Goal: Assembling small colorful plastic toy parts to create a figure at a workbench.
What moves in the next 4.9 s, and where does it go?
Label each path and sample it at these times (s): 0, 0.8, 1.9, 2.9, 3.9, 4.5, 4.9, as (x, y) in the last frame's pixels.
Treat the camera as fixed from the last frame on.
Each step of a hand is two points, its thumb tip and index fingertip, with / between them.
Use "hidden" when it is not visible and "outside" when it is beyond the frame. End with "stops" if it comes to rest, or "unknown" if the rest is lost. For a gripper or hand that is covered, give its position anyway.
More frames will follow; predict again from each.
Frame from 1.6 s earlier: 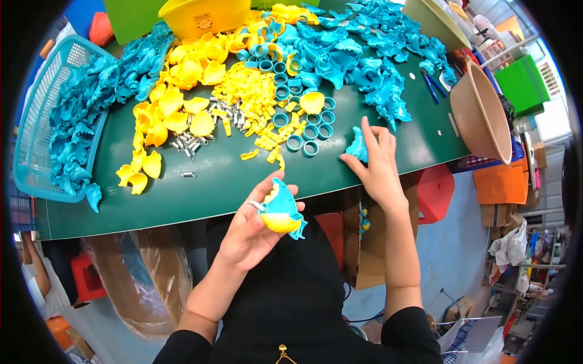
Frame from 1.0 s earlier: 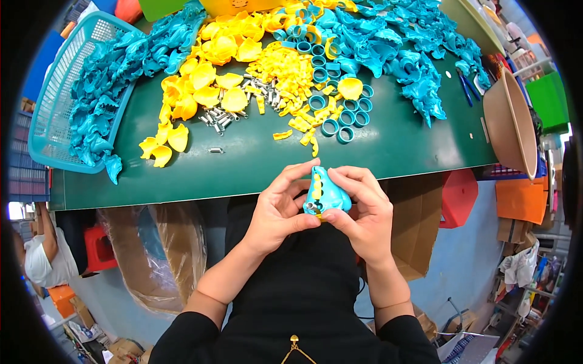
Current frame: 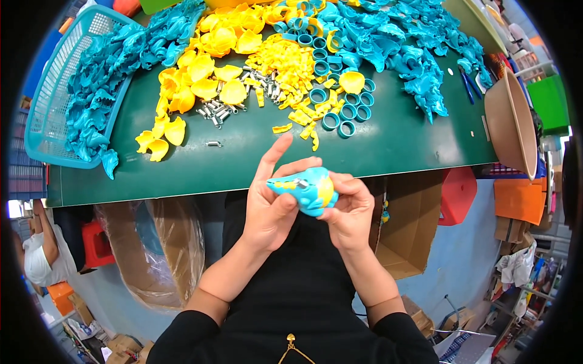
teal and yellow toy figure: (306, 189) (310, 174) (333, 106) hidden hidden hidden hidden
teal toy shell half: (308, 202) (312, 179) (335, 112) hidden hidden hidden hidden
teal toy body shell: (109, 162) (109, 162) (109, 162) (147, 177) (255, 180) (263, 178) (256, 173)
small metal spring: (213, 144) (213, 144) (213, 144) hidden (271, 185) (283, 168) (280, 164)
yellow curved belly piece: (232, 92) (232, 92) (232, 92) (232, 92) (232, 92) (238, 98) (252, 162)
left hand: (290, 201)/(288, 142) (314, 185)/(311, 163) (298, 169)/(302, 160) (171, 200)/(155, 177) (257, 189)/(256, 185) (265, 193)/(266, 179) (270, 192)/(264, 178)
right hand: (313, 216)/(329, 182) (314, 183)/(318, 162) (334, 116)/(343, 92) (225, 144)/(223, 137) (279, 188)/(285, 185) (253, 86)/(241, 78) (275, 161)/(273, 153)

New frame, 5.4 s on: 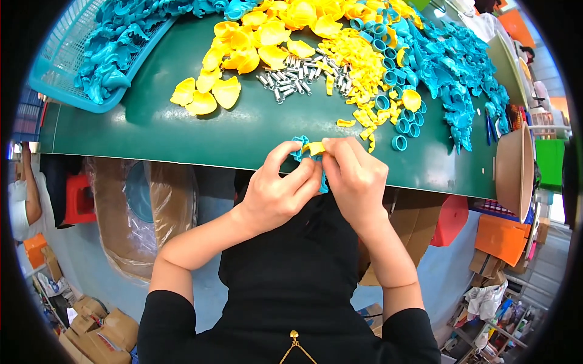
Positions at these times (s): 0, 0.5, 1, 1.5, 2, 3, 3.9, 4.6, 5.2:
teal toy body shell: (310, 161) (326, 169) (325, 163) (365, 187) (388, 209) (387, 185) (394, 187) (386, 173) (436, 135)
small metal spring: (337, 152) (335, 147) (343, 144) (355, 151) (352, 175) (371, 194) (381, 178) (392, 180) (452, 143)
yellow curved belly piece: (315, 148) (315, 150) (328, 150) (327, 164) (341, 202) (381, 208) (399, 195) hidden hidden
small yellow teeth piece: (345, 123) (361, 138) (339, 161) (348, 173) (358, 190) (375, 175) (355, 176) (361, 173) hidden
teal toy shell half: hidden hidden hidden hidden (448, 104) (383, 192) (367, 200) (364, 179) (429, 137)
left hand: (310, 182)/(314, 167) (309, 181)/(313, 172) (325, 185)/(324, 179) (323, 190)/(318, 148) (313, 157)/(354, 175) (365, 207)/(367, 150) (355, 187)/(364, 156) (363, 182)/(366, 167) (394, 157)/(397, 145)
right hand: (328, 155)/(329, 146) (355, 146)/(359, 143) (345, 175)/(345, 167) (365, 172)/(368, 161) (452, 109)/(452, 88) (368, 211)/(388, 172) (365, 216)/(388, 175) (363, 187)/(376, 169) (428, 141)/(440, 123)

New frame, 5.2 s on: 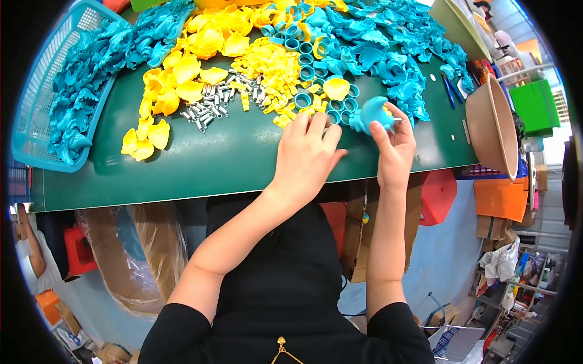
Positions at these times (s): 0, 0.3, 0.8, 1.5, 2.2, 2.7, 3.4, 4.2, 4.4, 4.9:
teal toy body shell: (373, 116) (361, 105) (408, 140) hidden hidden hidden hidden hidden hidden hidden
small metal spring: (395, 119) (379, 104) hidden hidden hidden hidden hidden hidden hidden hidden
teal toy shell half: (372, 120) (359, 110) (406, 144) hidden hidden hidden hidden hidden hidden hidden
teal toy body shell: hidden hidden hidden hidden (115, 102) (232, 162) (260, 172) (256, 171) (252, 174) (251, 176)
small yellow teeth piece: hidden hidden hidden (286, 120) (247, 103) (263, 167) (279, 165) (268, 170) (264, 175) (261, 180)
small metal spring: hidden hidden hidden hidden hidden hidden hidden hidden (263, 99) (265, 170)
left hand: (336, 151)/(335, 138) (335, 157)/(339, 142) (330, 151)/(329, 141) (127, 97)/(130, 90) (123, 112)/(120, 103) (233, 180)/(227, 171) (259, 194)/(259, 184) (250, 193)/(255, 184) (251, 199)/(249, 187) (257, 201)/(244, 191)
right hand: (370, 124)/(382, 102) (351, 115)/(366, 95) (392, 143)/(405, 127) (292, 128)/(296, 122) (253, 105)/(254, 100) (273, 192)/(265, 165) (284, 169)/(283, 161) (278, 145)/(284, 143) (272, 97)/(281, 96) (267, 172)/(266, 167)

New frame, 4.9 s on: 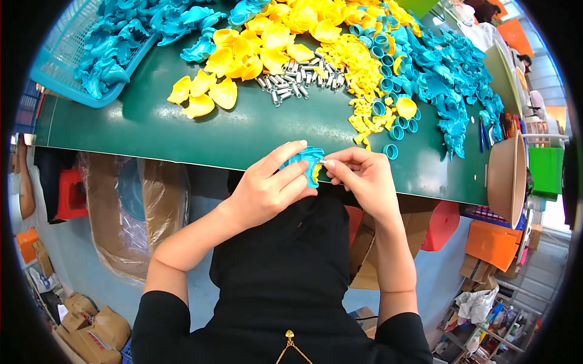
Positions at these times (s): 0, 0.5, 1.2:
small yellow teeth piece: (317, 172) (319, 172) (310, 183)
right hand: (327, 165)/(324, 160) (333, 157)/(329, 155) (304, 51)/(306, 42)

